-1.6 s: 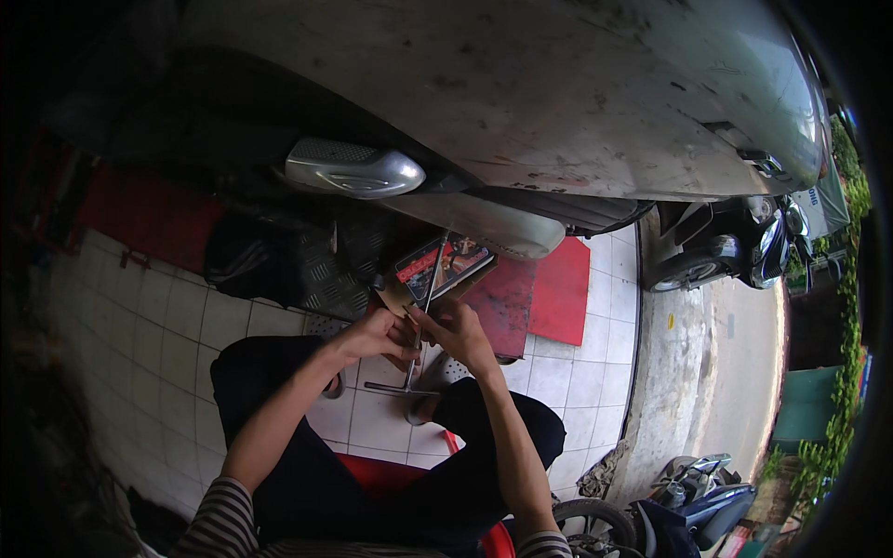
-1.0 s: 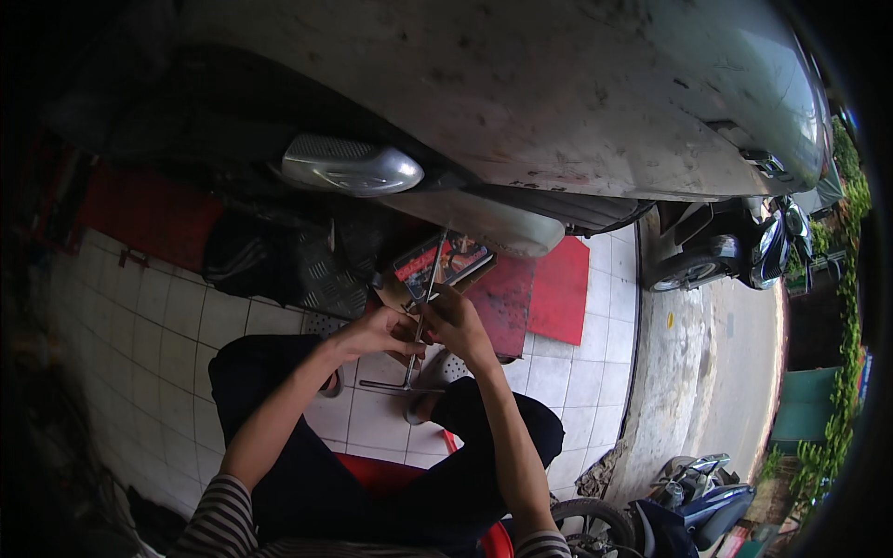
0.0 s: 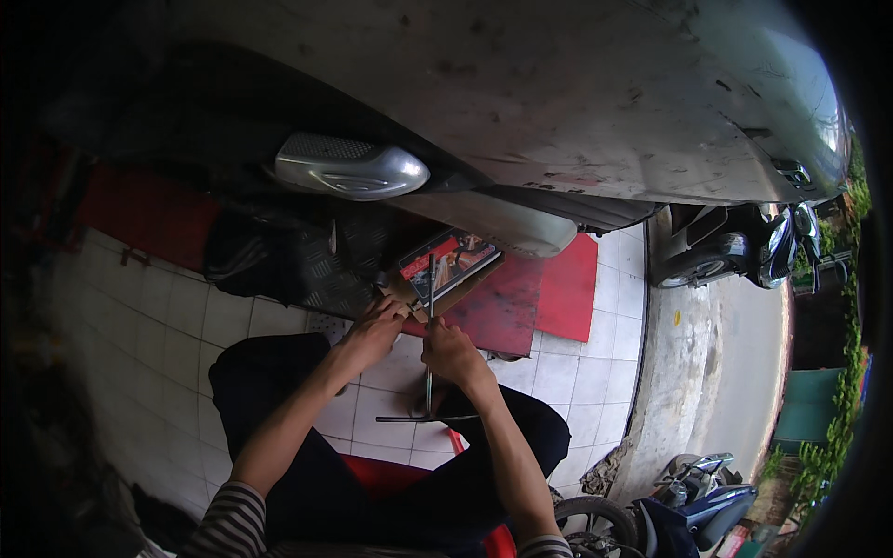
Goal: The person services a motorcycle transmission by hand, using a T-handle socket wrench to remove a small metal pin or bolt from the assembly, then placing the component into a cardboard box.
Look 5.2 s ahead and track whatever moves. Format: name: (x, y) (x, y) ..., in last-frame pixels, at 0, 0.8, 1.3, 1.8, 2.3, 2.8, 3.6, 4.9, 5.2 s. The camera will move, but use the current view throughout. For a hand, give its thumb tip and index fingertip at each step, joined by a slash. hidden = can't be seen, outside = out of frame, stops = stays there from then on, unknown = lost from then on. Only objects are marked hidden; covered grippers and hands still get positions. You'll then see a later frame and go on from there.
T-handle socket wrench: (430, 343) (440, 332) (441, 327) (440, 324) (458, 313) (462, 314) (460, 316) (440, 329) (427, 321)
left hand: (386, 332)/(406, 314) (410, 327)/(405, 308) (399, 320)/(400, 307) (384, 282)/(381, 260) (387, 282)/(390, 255) (390, 298)/(395, 260) (387, 296)/(388, 266) (404, 257)/(390, 253) (394, 248)/(367, 240)
right hand: (427, 344)/(433, 329) (441, 336)/(445, 320) (442, 333)/(446, 319) (438, 329)/(442, 322) (457, 311)/(456, 309) (462, 315)/(459, 307) (457, 324)/(456, 317) (432, 326)/(437, 322) (420, 319)/(427, 320)

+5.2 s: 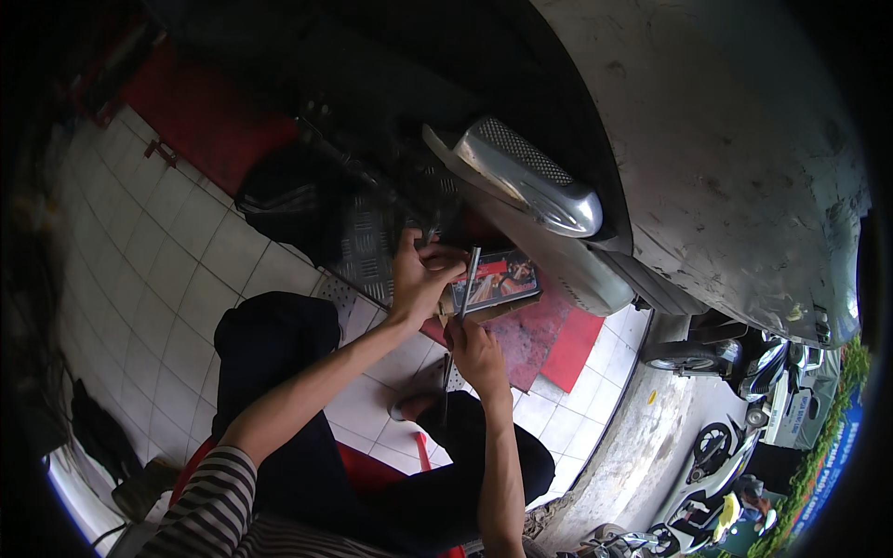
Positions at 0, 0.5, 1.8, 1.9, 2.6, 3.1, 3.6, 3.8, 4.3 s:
T-handle socket wrench: (458, 332) (494, 342) (490, 350) (488, 350) (485, 336) (487, 338) (483, 337) (482, 338) (484, 331)
small metal bolt: hidden hidden hidden hidden (431, 291) (435, 277) (436, 272) stops
left hand: (462, 253)/(436, 235) (440, 298)/(443, 287) (424, 323)/(439, 312) (424, 319)/(433, 312) (422, 295)/(425, 287) (424, 268)/(427, 263) (421, 264)/(428, 261) (421, 262)/(428, 258) (431, 257)/(429, 256)
right hand: (453, 328)/(458, 331) (485, 345)/(488, 338) (488, 342)/(488, 342) (487, 344)/(486, 341) (477, 333)/(482, 333) (485, 344)/(483, 336) (486, 345)/(481, 333) (484, 346)/(478, 337) (485, 337)/(482, 328)

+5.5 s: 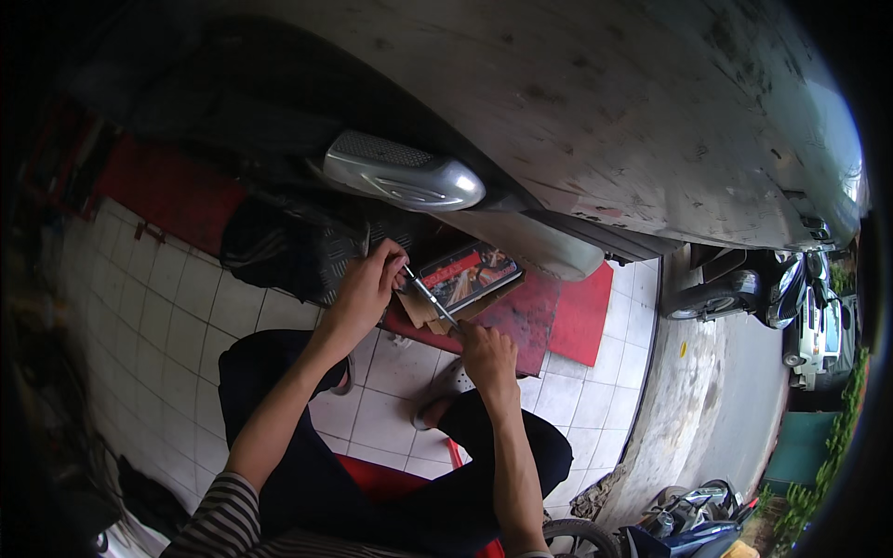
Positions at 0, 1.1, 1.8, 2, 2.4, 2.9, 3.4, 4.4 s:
T-handle socket wrench: (465, 332) (426, 338) (445, 326) (448, 333) (433, 354) (491, 431) (486, 434) (496, 430)
left hand: (403, 262)/(401, 261) (443, 255)/(436, 248) (461, 268)/(455, 254) (450, 285)/(440, 274) (326, 365)/(316, 348) (274, 497)/(261, 482) (333, 541)/(324, 528) (591, 438)/(583, 428)
right hand: (461, 333)/(462, 326) (422, 326)/(419, 333) (445, 311)/(436, 314) (450, 308)/(439, 316) (443, 315)/(436, 320) (495, 410)/(478, 422) (490, 415)/(476, 431) (505, 412)/(498, 429)

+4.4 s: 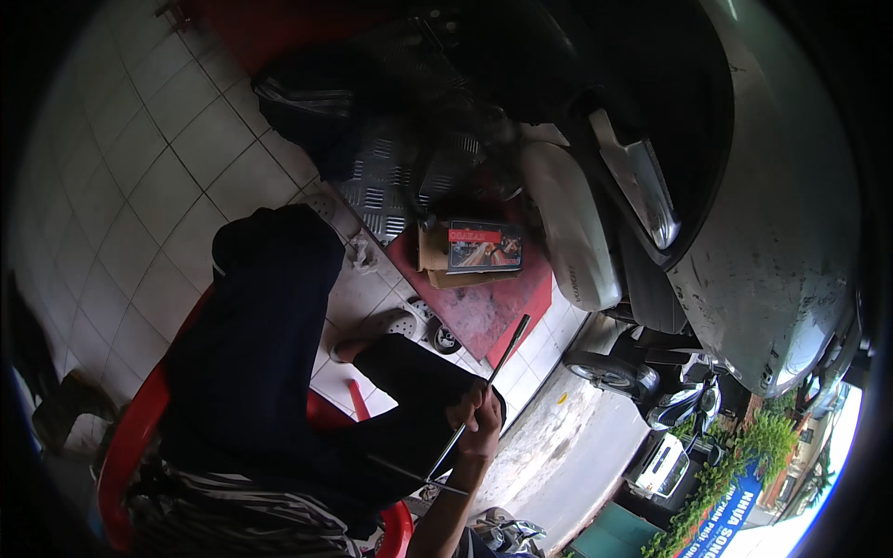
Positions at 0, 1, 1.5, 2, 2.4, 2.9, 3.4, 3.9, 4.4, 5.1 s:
left hand: (521, 437)/(515, 425) (532, 433)/(524, 424) (540, 430)/(530, 422) unknown
right hand: (493, 388)/(478, 401) (492, 386)/(477, 399) (492, 382)/(479, 395) (481, 377)/(470, 390) (484, 377)/(467, 394) (479, 377)/(464, 395) (475, 376)/(458, 390) (486, 397)/(471, 409) (491, 402)/(474, 416) (491, 404)/(472, 419)

